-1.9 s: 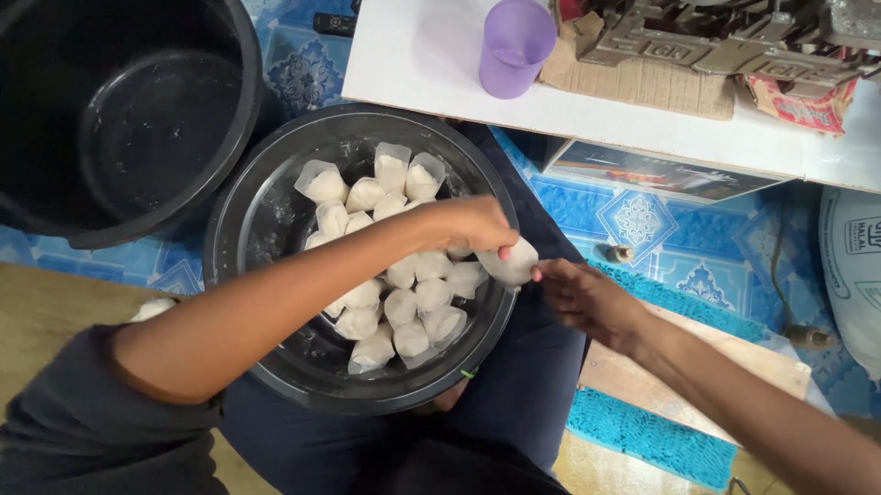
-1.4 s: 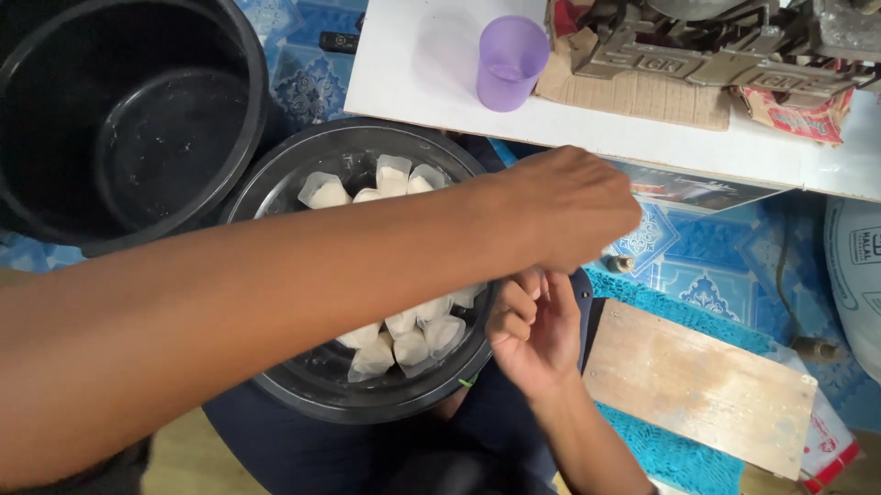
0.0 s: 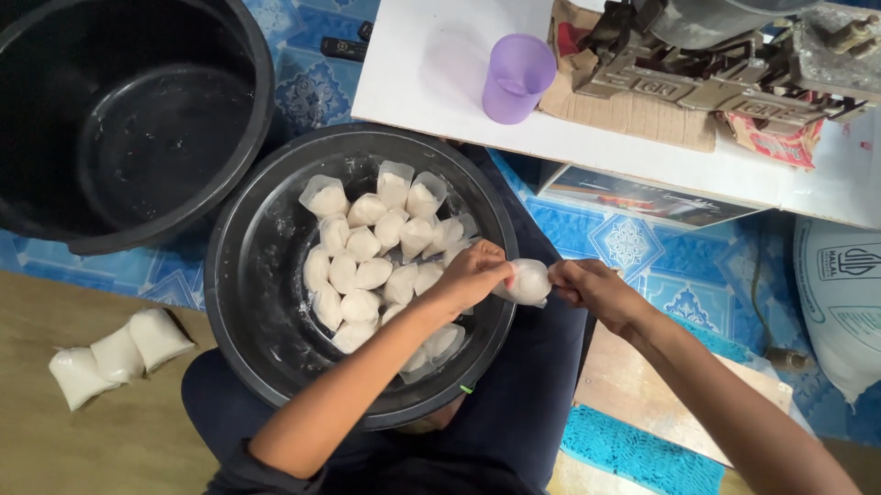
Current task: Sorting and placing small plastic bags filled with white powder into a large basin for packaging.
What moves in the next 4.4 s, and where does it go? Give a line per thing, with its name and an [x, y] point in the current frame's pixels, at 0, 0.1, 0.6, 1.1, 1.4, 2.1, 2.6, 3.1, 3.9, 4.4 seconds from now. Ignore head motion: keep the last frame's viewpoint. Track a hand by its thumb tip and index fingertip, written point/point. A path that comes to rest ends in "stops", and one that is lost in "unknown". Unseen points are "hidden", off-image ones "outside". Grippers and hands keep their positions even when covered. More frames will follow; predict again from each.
small plastic bag of white powder: [527, 282] [527, 277] [512, 271] [538, 257] [539, 261] [525, 272] [515, 274] [515, 273] [509, 269] [508, 271]
left hand: [514, 275]/[508, 286] [513, 269]/[514, 284] [493, 263]/[498, 249] [518, 241]/[514, 232] [558, 253]/[553, 238] [525, 255]/[516, 255] [501, 254]/[491, 264] [508, 256]/[487, 254] [482, 259]/[491, 240] [488, 258]/[507, 267]
right hand: [558, 274]/[562, 291] [556, 271]/[559, 285] [547, 269]/[553, 280] [563, 276]/[560, 294] [562, 275]/[552, 294] [550, 273]/[549, 299] [542, 274]/[543, 297] [539, 273]/[541, 298] [534, 267]/[519, 279] [533, 268]/[520, 283]

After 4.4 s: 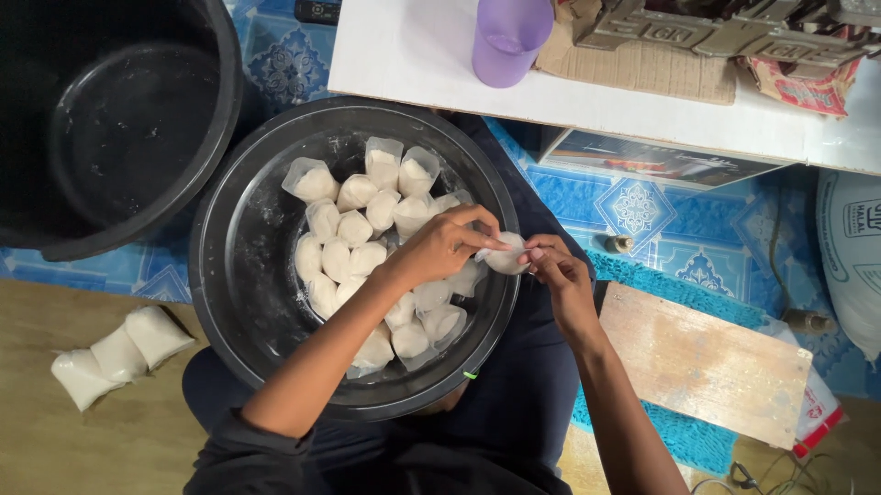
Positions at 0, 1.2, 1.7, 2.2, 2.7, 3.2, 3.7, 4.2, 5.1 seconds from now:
left hand: [483, 239]/[504, 249] [512, 255]/[498, 252] [517, 255]/[504, 251] [517, 257]/[502, 248] [515, 265]/[507, 243] [506, 256]/[505, 240] [489, 253]/[511, 244] [507, 268]/[509, 245] [495, 245]/[487, 257]
right hand: [532, 249]/[519, 265] [523, 259]/[517, 250] [524, 249]/[549, 222] [515, 251]/[515, 246] [516, 251]/[515, 247] [525, 255]/[522, 259] [515, 265]/[524, 268] [518, 262]/[520, 267] [520, 256]/[516, 260]

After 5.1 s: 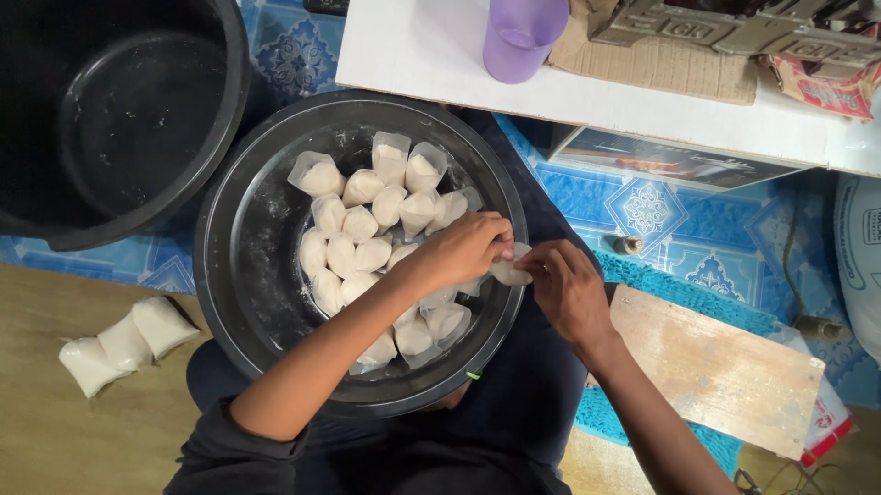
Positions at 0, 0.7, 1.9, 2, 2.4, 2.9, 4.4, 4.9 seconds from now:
small plastic bag of white powder: [512, 265] [518, 263] [519, 286] stops
left hand: [504, 246]/[496, 258] [489, 247]/[501, 248] [505, 256]/[510, 275] [505, 257]/[508, 277] [526, 261]/[523, 268] [530, 263]/[516, 260] [524, 269]/[521, 272] [517, 261]/[512, 276]
right hand: [530, 258]/[525, 261] [549, 277]/[539, 281] [553, 280]/[541, 285] [556, 285]/[542, 286] [534, 265]/[535, 272] [523, 254]/[536, 252] [518, 288]/[530, 284] [525, 287]/[526, 290]

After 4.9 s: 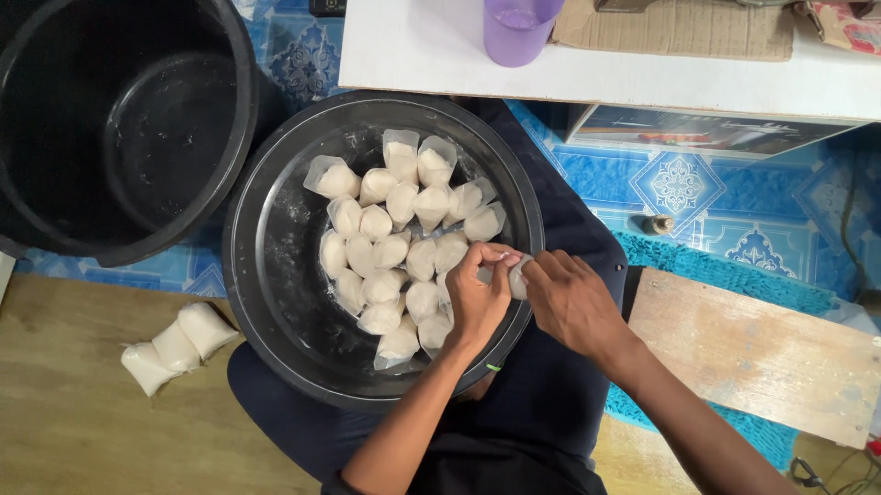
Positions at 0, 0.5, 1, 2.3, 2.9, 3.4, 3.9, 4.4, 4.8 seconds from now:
small plastic bag of white powder: [518, 276] [519, 277] [529, 282] [525, 282] [526, 283] [537, 282] [535, 281] [538, 280] [539, 289]
left hand: [515, 251]/[510, 266] [504, 245]/[502, 262] [530, 257]/[523, 262] [522, 270]/[525, 270] [524, 273]/[518, 240] [525, 263]/[525, 223] [531, 277]/[527, 224] [530, 267]/[553, 250] [538, 272]/[541, 282]
right hand: [525, 277]/[526, 280] [528, 280]/[531, 289] [533, 260]/[540, 276] [532, 269]/[555, 241] [530, 270]/[532, 262] [563, 258]/[546, 267] [546, 273]/[547, 277] [552, 275]/[553, 273] [547, 294]/[543, 294]

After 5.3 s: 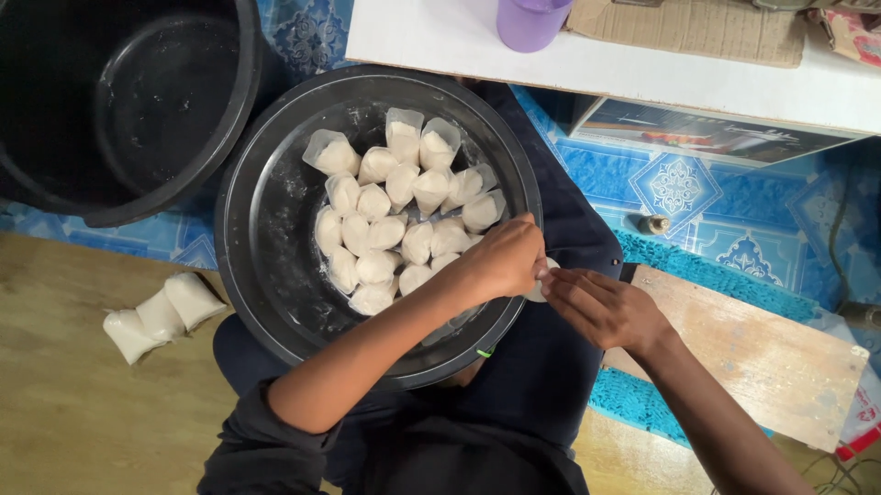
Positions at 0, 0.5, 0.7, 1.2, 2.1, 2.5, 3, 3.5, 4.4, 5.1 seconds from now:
small plastic bag of white powder: [542, 279] [540, 278] [541, 278] [539, 276] [536, 275] [538, 276] [542, 273] [532, 274] [534, 274] [514, 285]
left hand: [539, 271]/[530, 274] [530, 275]/[528, 271] [534, 277]/[533, 263] [538, 263]/[522, 271] [529, 270]/[538, 267] [534, 257]/[530, 260] [535, 253]/[523, 256] [538, 259]/[539, 258] [535, 248]/[525, 256] [542, 308]/[514, 246]
right hand: [548, 293]/[543, 287] [546, 286]/[542, 282] [546, 285]/[543, 282] [547, 273]/[543, 274] [547, 279]/[550, 284] [552, 277]/[553, 279] [561, 279]/[562, 289] [548, 275]/[557, 276] [550, 277]/[560, 289] [579, 280]/[514, 298]

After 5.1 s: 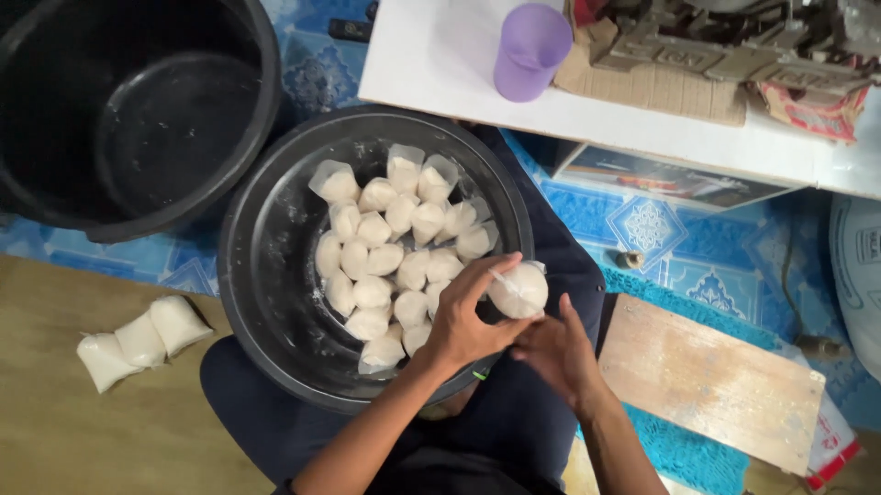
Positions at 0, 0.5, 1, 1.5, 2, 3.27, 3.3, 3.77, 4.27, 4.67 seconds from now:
small plastic bag of white powder: [519, 290] [475, 257] [392, 222] [348, 219] [333, 248] [161, 368] [155, 365] [128, 340] [134, 325] [139, 324]
left hand: [543, 312]/[520, 255] [438, 398]/[389, 298] [364, 330]/[354, 315] [362, 326]/[354, 314] [347, 331]/[336, 313] [173, 371]/[138, 372] [166, 370]/[132, 371] [123, 350]/[117, 338] [149, 346]/[105, 320] [154, 340]/[118, 327]
right hand: [571, 293]/[510, 312] [501, 257]/[467, 198] [380, 283]/[410, 125] [362, 229]/[368, 119] [363, 213]/[308, 215] [331, 372]/[327, 382] [343, 370]/[336, 379] [489, 329]/[469, 328] [521, 306]/[503, 313] [532, 320]/[514, 314]

